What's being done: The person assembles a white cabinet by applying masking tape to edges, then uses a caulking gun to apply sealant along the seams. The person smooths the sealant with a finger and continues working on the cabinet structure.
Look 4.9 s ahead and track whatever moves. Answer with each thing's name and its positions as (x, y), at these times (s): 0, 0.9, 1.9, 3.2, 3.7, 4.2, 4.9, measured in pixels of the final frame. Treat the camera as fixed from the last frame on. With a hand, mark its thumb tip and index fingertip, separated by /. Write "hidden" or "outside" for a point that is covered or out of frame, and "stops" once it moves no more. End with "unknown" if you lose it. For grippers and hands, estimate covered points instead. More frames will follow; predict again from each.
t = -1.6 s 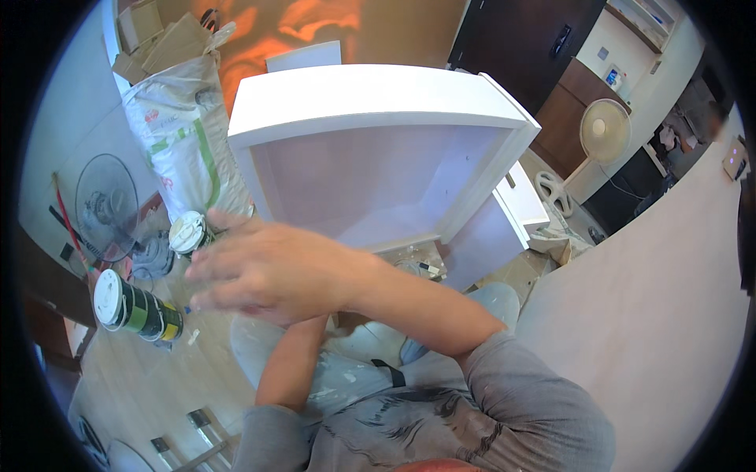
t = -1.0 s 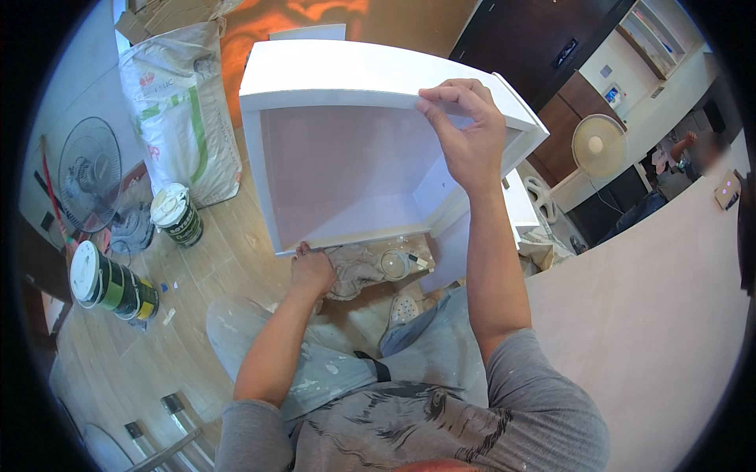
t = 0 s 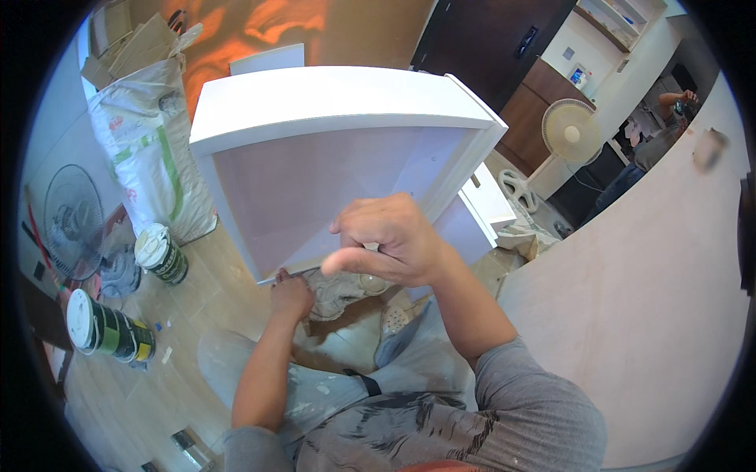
left hand: (307, 289)/(296, 278) (310, 292)/(295, 281) (307, 292)/(289, 281) (313, 279)/(305, 261) (313, 290)/(297, 280) stops
right hand: (333, 267)/(352, 252) (494, 120)/(506, 96) (505, 112)/(496, 114) (171, 267)/(144, 258) (271, 133)/(264, 111) (278, 107)/(280, 103) (288, 117)/(292, 113)

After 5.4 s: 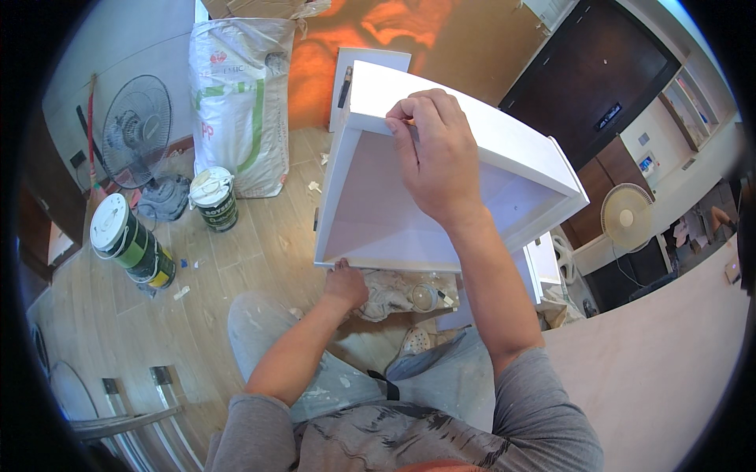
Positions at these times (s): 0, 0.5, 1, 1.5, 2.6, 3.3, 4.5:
small cutter blade: hidden hidden hidden hidden (398, 334) (406, 331) (385, 309)
left hand: (364, 288)/(349, 271) (365, 290)/(351, 273) (364, 291)/(351, 275) (363, 289)/(349, 274) (349, 121)/(356, 106) (392, 95)/(369, 98) (510, 170)/(523, 161)
right hand: (392, 123)/(399, 119) (393, 105)/(401, 120) (448, 163)/(460, 128) (375, 153)/(364, 112) (397, 341)/(391, 337) (411, 339)/(401, 333) (389, 323)/(377, 310)

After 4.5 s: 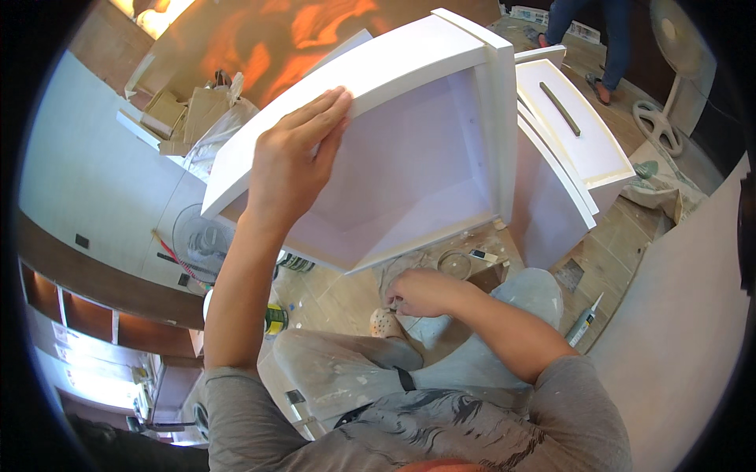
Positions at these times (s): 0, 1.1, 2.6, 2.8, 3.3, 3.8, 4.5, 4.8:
left hand: (343, 122)/(351, 96) (379, 98)/(397, 71) (386, 78)/(376, 75) (381, 80)/(363, 77) (378, 68)/(370, 67) (368, 87)/(370, 77) (387, 81)/(367, 82) (377, 86)/(355, 85)

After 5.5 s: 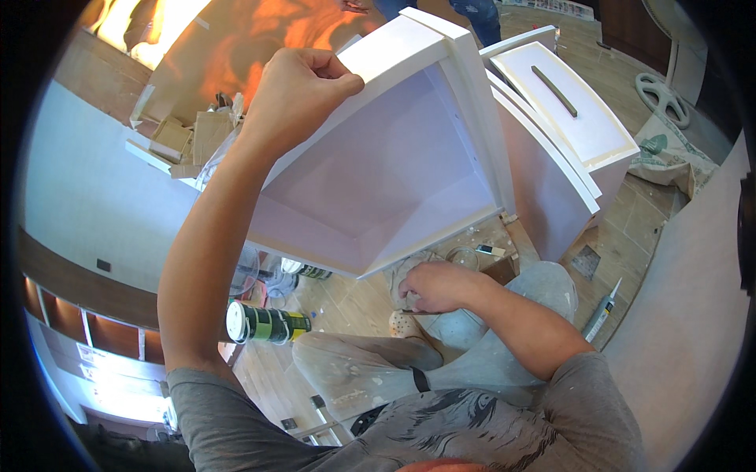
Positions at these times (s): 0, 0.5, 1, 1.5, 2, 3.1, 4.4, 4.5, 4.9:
small cutter blade: (409, 312) (408, 311) (409, 312) (410, 311) (409, 311) (419, 294) hidden hidden hidden
left hand: (353, 82)/(339, 92) (344, 88)/(339, 92) (349, 86)/(339, 94) (330, 92)/(348, 84) (313, 114)/(334, 97) (368, 108)/(378, 88) (426, 76)/(440, 66) (420, 79)/(434, 70) (310, 141)/(322, 132)
right hand: (419, 310)/(405, 294) (420, 311)/(406, 296) (421, 312)/(407, 297) (421, 311)/(408, 296) (419, 311)/(406, 295) (427, 306)/(412, 294) (436, 293)/(424, 283) (438, 292)/(426, 282) (454, 282)/(445, 269)

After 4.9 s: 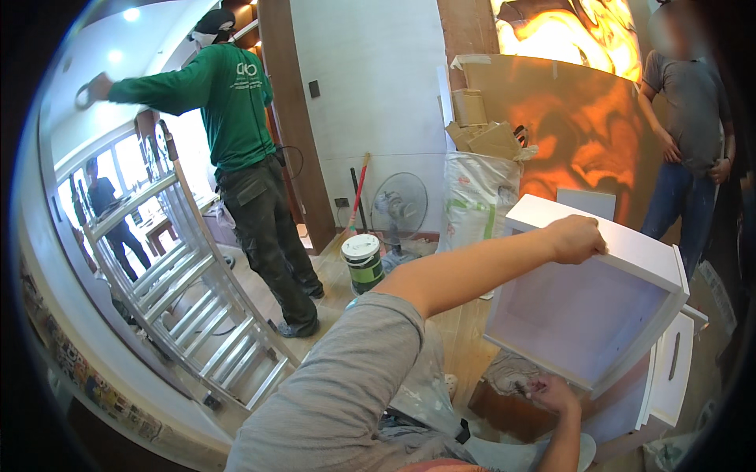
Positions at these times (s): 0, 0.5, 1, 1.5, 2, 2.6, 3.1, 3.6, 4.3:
left hand: (594, 253)/(598, 255) (636, 283)/(651, 276) (648, 285)/(673, 279) (641, 283)/(662, 265) (654, 288)/(669, 280) (654, 284)/(670, 287) (630, 268)/(636, 261) (642, 272)/(641, 261) (641, 269)/(639, 262)
right hand: (528, 398)/(529, 387) (521, 408)/(525, 399) (520, 399)/(523, 385) (520, 399)/(522, 385) (518, 400)/(520, 387) (513, 400)/(515, 387) stops

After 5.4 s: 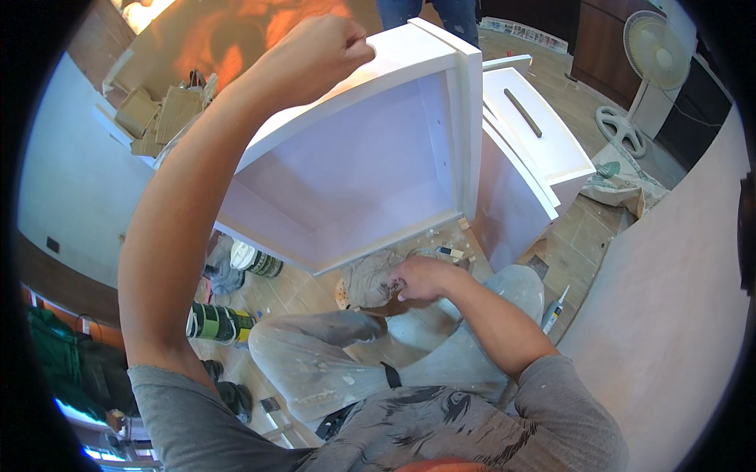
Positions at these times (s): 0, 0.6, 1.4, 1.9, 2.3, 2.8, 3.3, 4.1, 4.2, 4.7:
roll of masking tape: (423, 261) (423, 261) (423, 261) (423, 261) (423, 261) (423, 261) (423, 261) (423, 261) (423, 261) (384, 273)
left hand: (364, 48)/(337, 57) (378, 72)/(367, 69) (198, 81)/(194, 108) (194, 197)/(204, 182) (203, 212)/(211, 191) (223, 199)/(228, 186) (214, 200)/(211, 188) (263, 240)/(265, 252) (270, 249)/(272, 267) (292, 350)/(290, 332)
right hand: (403, 299)/(394, 285) (404, 299)/(396, 286) (407, 232)/(401, 221) (330, 110)/(362, 60) (183, 257)/(177, 222) (235, 141)/(243, 118) (194, 181)/(181, 155) (447, 233)/(448, 221) (437, 259)/(436, 247) (401, 272)/(403, 270)

